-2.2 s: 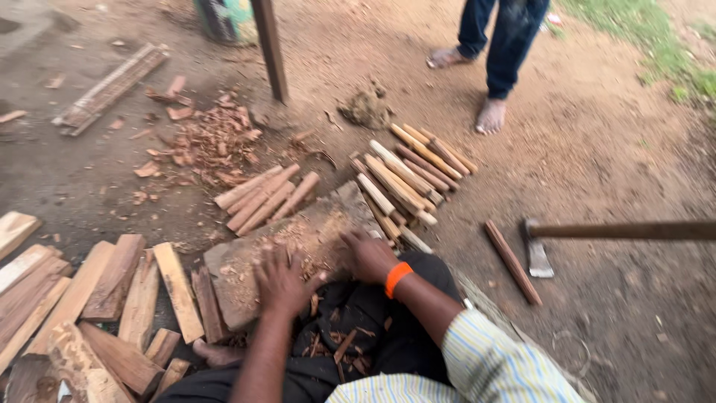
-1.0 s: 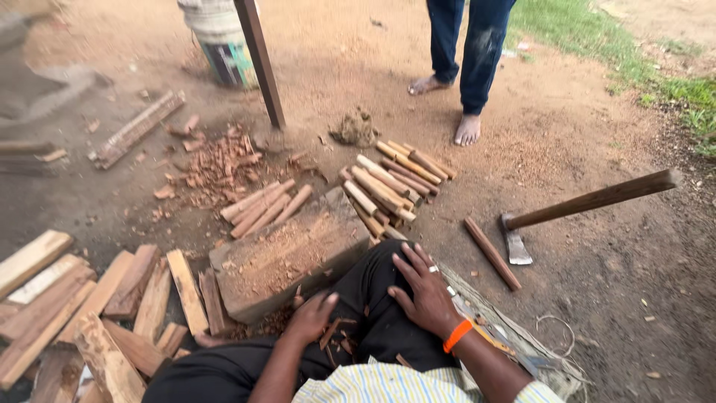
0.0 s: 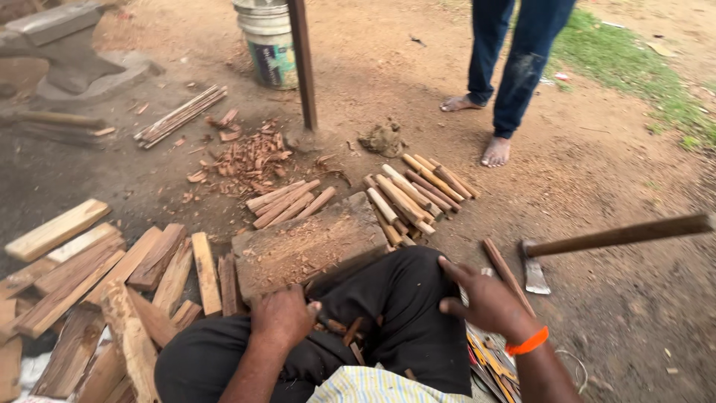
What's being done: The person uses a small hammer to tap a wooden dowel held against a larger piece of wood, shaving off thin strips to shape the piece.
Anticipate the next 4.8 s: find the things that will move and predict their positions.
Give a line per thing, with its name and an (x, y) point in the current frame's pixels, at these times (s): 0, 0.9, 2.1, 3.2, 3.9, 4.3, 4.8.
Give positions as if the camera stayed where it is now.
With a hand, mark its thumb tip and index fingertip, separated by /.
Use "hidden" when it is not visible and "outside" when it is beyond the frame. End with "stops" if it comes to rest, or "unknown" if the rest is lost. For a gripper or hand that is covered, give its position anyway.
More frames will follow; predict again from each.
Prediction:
reddish-brown wooden dowel: (507, 274) (507, 274) (507, 274) (409, 271) (290, 279) (280, 224) (266, 232)
hammer-like adze with wooden handle: (604, 238) (604, 238) (604, 238) (604, 238) (581, 274) (444, 222) (341, 239)
left hand: (317, 307)/(293, 298) (301, 296)/(292, 287) (339, 301)/(322, 272) (396, 247)/(399, 237) (264, 280)/(260, 277) (263, 189)/(254, 194) (236, 194)/(244, 198)
right hand: (441, 308)/(436, 253) (384, 317)/(378, 221) (351, 263)/(341, 243) (481, 253)/(482, 233) (567, 288)/(567, 254) (438, 239)/(425, 203) (346, 257)/(324, 223)

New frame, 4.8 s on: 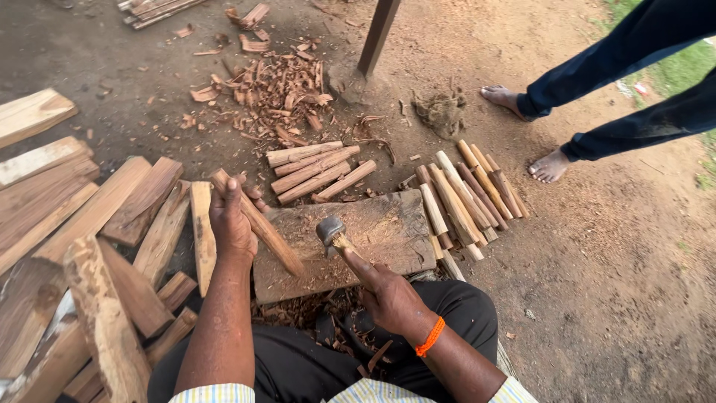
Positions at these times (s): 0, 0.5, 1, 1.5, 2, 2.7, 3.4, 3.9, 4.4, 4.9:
reddish-brown wooden dowel: (258, 224) (269, 226) (277, 225) (269, 224) (271, 222) (274, 217) (277, 217) (269, 228) (280, 218) (279, 221)
hammer-like adze with wooden handle: (375, 282) (372, 282) (366, 283) (361, 288) (346, 294) (369, 283) (351, 304) (358, 296) (387, 283) (379, 287)
left hand: (236, 182)/(244, 185) (251, 185)/(258, 182) (277, 184)/(262, 174) (261, 196)/(268, 196) (268, 196)/(268, 199) (269, 197)/(262, 186) (273, 191)/(261, 184) (265, 196)/(255, 196) (276, 194)/(265, 190) (274, 194)/(264, 185)
right hand: (366, 294)/(349, 247) (359, 297)/(346, 243) (346, 298)/(335, 250) (360, 301)/(337, 252) (347, 309)/(324, 253) (358, 302)/(340, 253) (350, 310)/(330, 285) (354, 315)/(330, 265) (375, 312)/(357, 284) (373, 303)/(352, 256)

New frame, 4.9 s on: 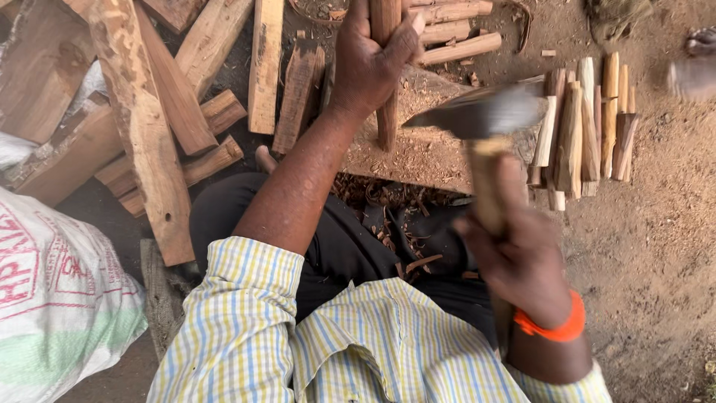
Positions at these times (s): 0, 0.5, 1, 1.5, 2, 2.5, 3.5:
right hand: (464, 226)/(486, 165) (456, 217)/(492, 155) (459, 213)/(498, 151) (465, 213)/(501, 152) (456, 220)/(485, 162) (468, 223)/(502, 164) (466, 229)/(504, 176)

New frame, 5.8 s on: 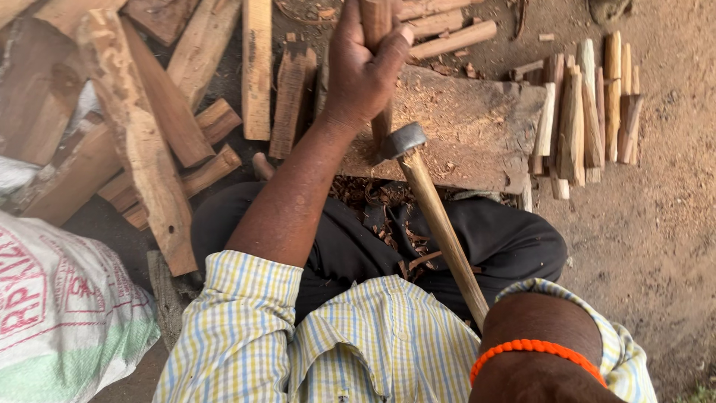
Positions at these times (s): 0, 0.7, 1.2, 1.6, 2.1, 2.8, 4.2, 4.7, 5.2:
reddish-brown wooden dowel: (379, 74) (398, 77) (396, 73) (397, 72) (398, 75) (399, 77) (405, 80) stops
hammer-like adze with wooden handle: (442, 232) (443, 217) (442, 216) (442, 216) (443, 218) (442, 217) stops
left hand: (407, 28)/(399, 4) (428, 32)/(419, 10) (423, 30)/(416, 6) (424, 29)/(417, 7) (426, 30)/(418, 4) (427, 29)/(420, 4) (427, 25)/(426, 25) (424, 18)/(426, 26) (422, 15)/(430, 17)
right hand: outside (425, 225)/(443, 173) (422, 224)/(439, 168) (420, 227)/(438, 168) (420, 227)/(436, 167) (419, 229)/(436, 166) stops

